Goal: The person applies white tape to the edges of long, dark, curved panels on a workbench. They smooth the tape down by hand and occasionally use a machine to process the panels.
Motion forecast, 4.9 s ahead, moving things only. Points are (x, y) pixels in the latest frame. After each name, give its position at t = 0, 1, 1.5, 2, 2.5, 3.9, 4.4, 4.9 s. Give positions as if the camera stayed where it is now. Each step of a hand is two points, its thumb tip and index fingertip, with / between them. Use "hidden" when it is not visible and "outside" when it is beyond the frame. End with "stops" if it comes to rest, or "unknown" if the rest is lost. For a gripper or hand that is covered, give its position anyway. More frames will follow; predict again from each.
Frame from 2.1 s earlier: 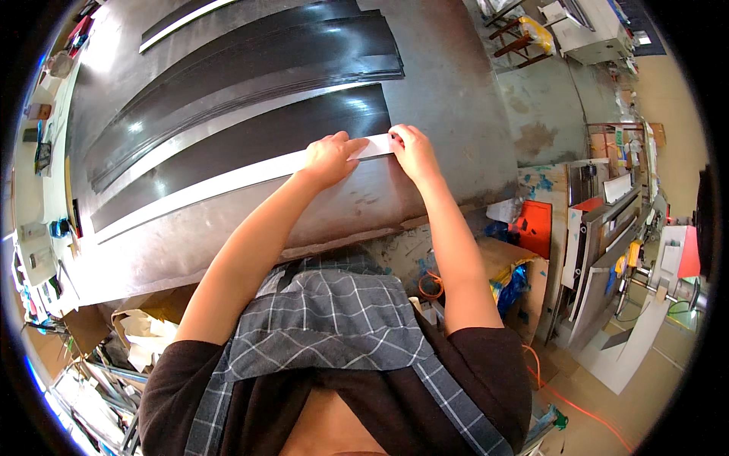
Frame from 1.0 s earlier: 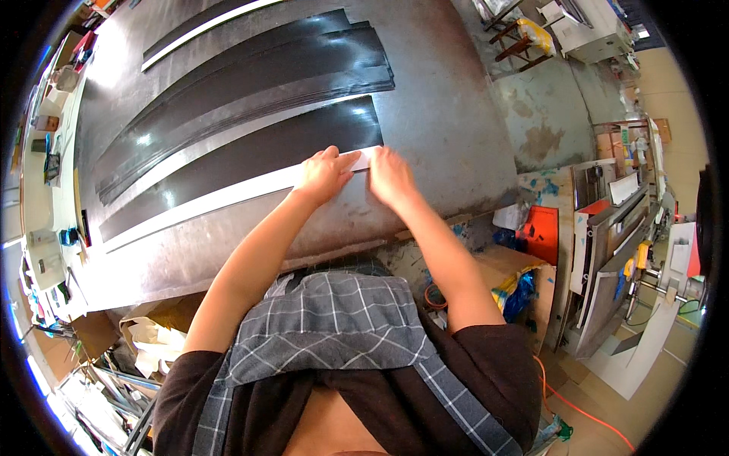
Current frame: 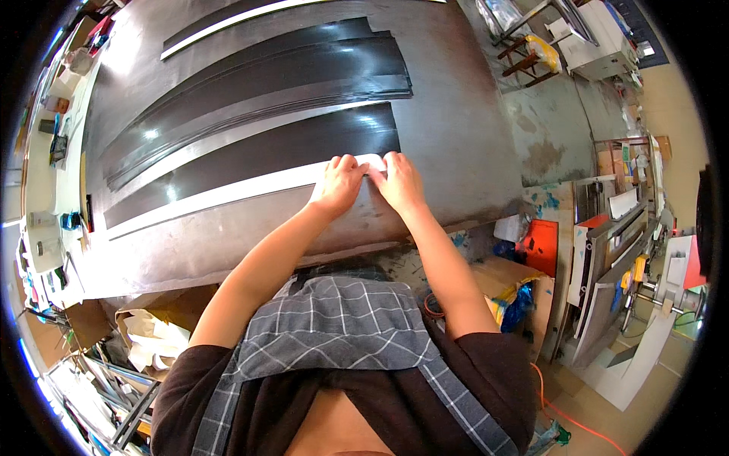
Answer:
long white backing strip: (245, 189) (166, 187) (259, 244) (279, 240) stops
long glossy black panel: (243, 161) (243, 161) (243, 161) (262, 163) (263, 161) (252, 105) stops
left hand: (357, 181)/(364, 168) (113, 234)/(112, 230) (132, 271)/(122, 254) (243, 217)/(225, 189) (244, 206)/(225, 180) (351, 179)/(356, 155) (351, 177)/(356, 153) (348, 180)/(351, 165)
right hand: (381, 165)/(390, 163) (468, 62)/(464, 70) (420, 193)/(432, 189) (397, 149)/(410, 142) (399, 126)/(408, 145) (405, 156)/(407, 151) (405, 149)/(407, 148) (377, 160)/(387, 158)

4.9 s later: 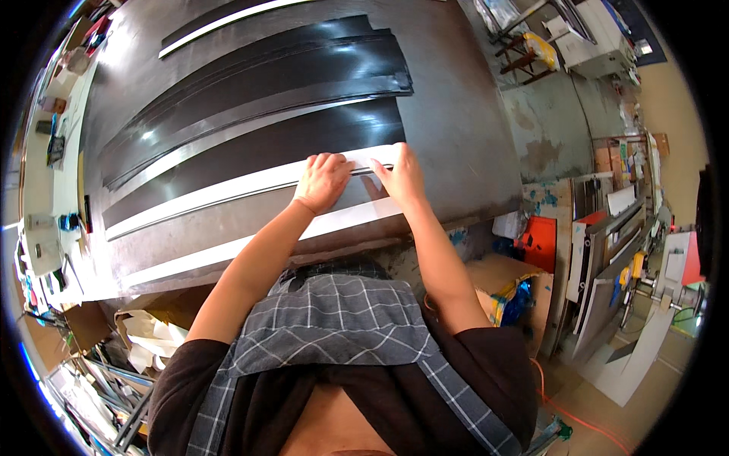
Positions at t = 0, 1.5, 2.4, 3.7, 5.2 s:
long white backing strip: (253, 182) (245, 245) (279, 242) stops
long glossy black panel: (248, 154) (248, 154) (249, 109) (248, 98) (248, 98)
left hand: (349, 177)/(352, 163) (131, 270)/(121, 257) (234, 141)/(215, 124) (339, 180)/(344, 162) (286, 200)/(280, 180)
right hand: (378, 158)/(388, 156) (417, 182)/(432, 187) (403, 79)/(403, 79) (400, 153)/(403, 151) (283, 138)/(284, 145)

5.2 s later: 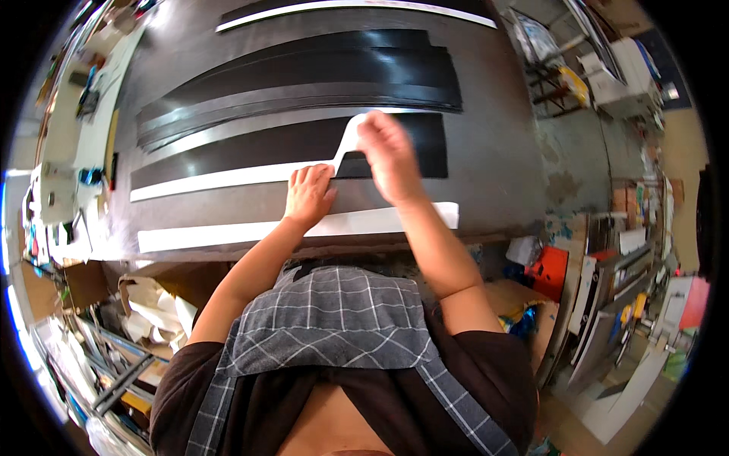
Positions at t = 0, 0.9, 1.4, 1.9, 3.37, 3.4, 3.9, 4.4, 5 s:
long white backing strip: (279, 172) (283, 153) (302, 222) (309, 225) stops
long white backing strip: hidden hidden hidden hidden (302, 171) (301, 172) (299, 170) (288, 171) (224, 156)
long glossy black panel: (282, 147) (282, 147) (282, 147) (293, 155) (292, 90) stops
left hand: (331, 190)/(329, 171) (126, 194)/(127, 187) (160, 225)/(151, 205) (277, 202)/(261, 171) (380, 179)/(385, 161) (381, 179)/(386, 161) (382, 179)/(387, 161) (378, 186)/(384, 167) (203, 185)/(192, 179)
right hand: (363, 128)/(361, 134) (525, 148)/(516, 144) (454, 177)/(472, 177) (445, 160)/(446, 157) (442, 163)/(444, 163) (442, 162)/(444, 162) (442, 160)/(445, 159) (407, 171)/(415, 171) (474, 69)/(440, 55)

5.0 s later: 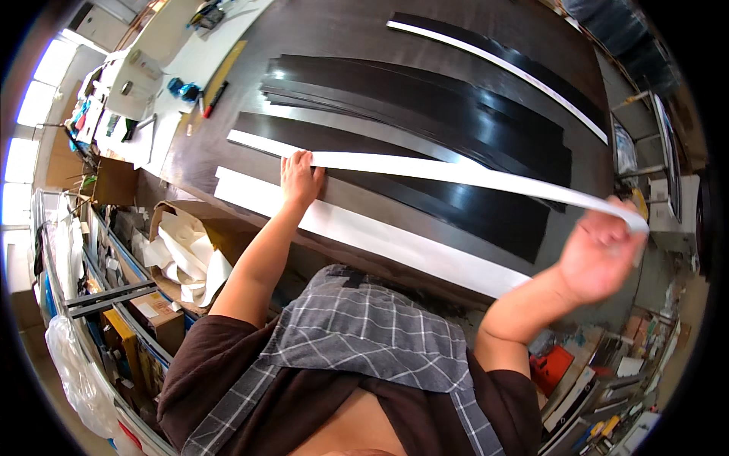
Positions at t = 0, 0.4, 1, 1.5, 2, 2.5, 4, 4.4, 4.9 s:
long white backing strip: (393, 164) (378, 160) (376, 237) (391, 242) stops
long white backing strip: hidden hidden hidden hidden (426, 186) (429, 180) (408, 187) (403, 185) (399, 184)
long glossy black panel: (382, 177) (382, 177) (382, 177) (404, 177) (414, 154) (428, 119) (420, 116) stops
left hand: (319, 167)/(310, 155) (231, 138)/(232, 132) (225, 181)/(224, 160) unknown
right hand: (637, 242)/(628, 224) (615, 252)/(610, 251) (524, 276)/(537, 276) (543, 242)/(545, 247) (552, 213)/(549, 226) (562, 191)/(558, 197) (536, 234)/(536, 235) (537, 232)/(537, 233) (501, 245)/(512, 244)

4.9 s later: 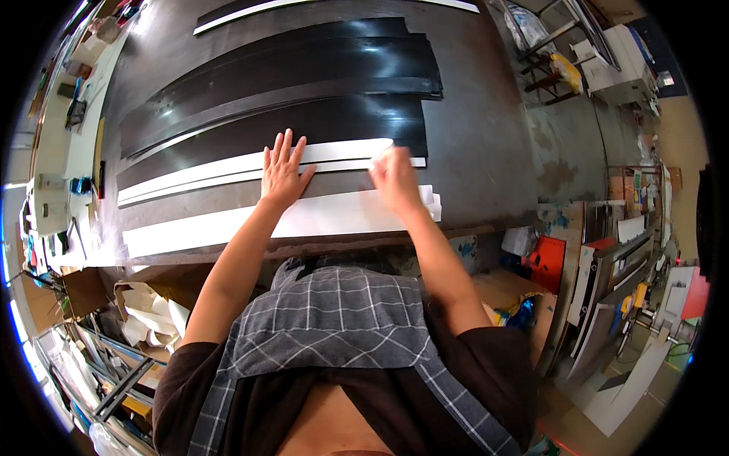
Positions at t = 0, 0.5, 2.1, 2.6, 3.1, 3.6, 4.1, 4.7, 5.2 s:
long white backing strip: (268, 161) (246, 165) (277, 223) stops
long white backing strip: (260, 176) (260, 176) (260, 176) (260, 176) (282, 159) (282, 165) (274, 168) (186, 177) (139, 182)
long glossy black panel: (268, 131) (268, 131) (274, 154) (279, 92) (276, 84) stops
left hand: (313, 165)/(304, 138) (281, 184)/(271, 164) (235, 206)/(223, 178) (245, 136)/(227, 112) (306, 159)/(307, 135) (345, 173)/(346, 157) (345, 173)/(347, 157) (229, 191)/(218, 178) (133, 197)/(133, 193)
right hand: (375, 168)/(387, 161) (256, 138)/(256, 144) (439, 145)/(445, 143) (433, 89)/(432, 81) (427, 159)/(426, 154) (425, 154)/(429, 152) (384, 179)/(394, 175) (249, 99)/(244, 115) (546, 121)/(526, 122)

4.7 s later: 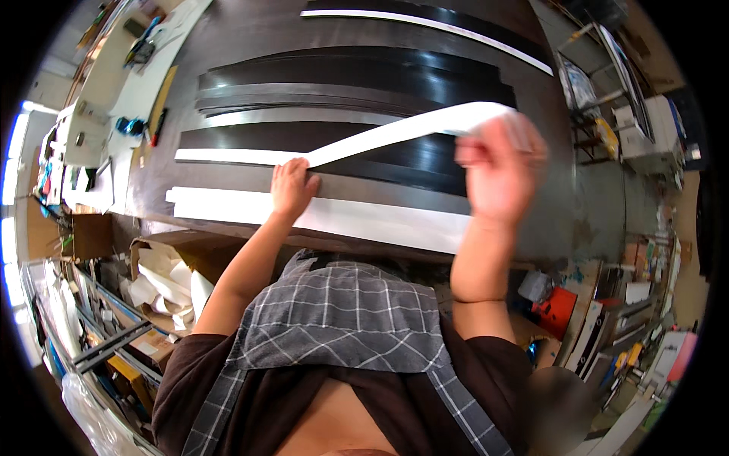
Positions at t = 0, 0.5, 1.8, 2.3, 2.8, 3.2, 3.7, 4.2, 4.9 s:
long white backing strip: (336, 150) (344, 144) (335, 220) stops
long white backing strip: hidden hidden hidden hidden (357, 172) (361, 174) (360, 172) (354, 170) (334, 148)
long glossy black panel: (333, 139) (333, 139) (346, 155) (348, 156) (363, 96) (355, 93) stops
left hand: (315, 179)/(306, 163) (194, 155)/(194, 150) (348, 194)/(341, 160) (350, 191)/(341, 157) (375, 114)/(364, 90) (428, 173)/(438, 158) (448, 196)/(456, 186) (447, 198)/(456, 187) (286, 169)/(279, 158)
right hand: (496, 123)/(484, 131) (625, 198)/(618, 197) (496, 186)/(507, 181) (512, 177)/(510, 182) (516, 122)/(516, 130) (497, 196)/(499, 191) (496, 193)/(499, 192) (477, 193)/(489, 190) (577, 119)/(558, 117)

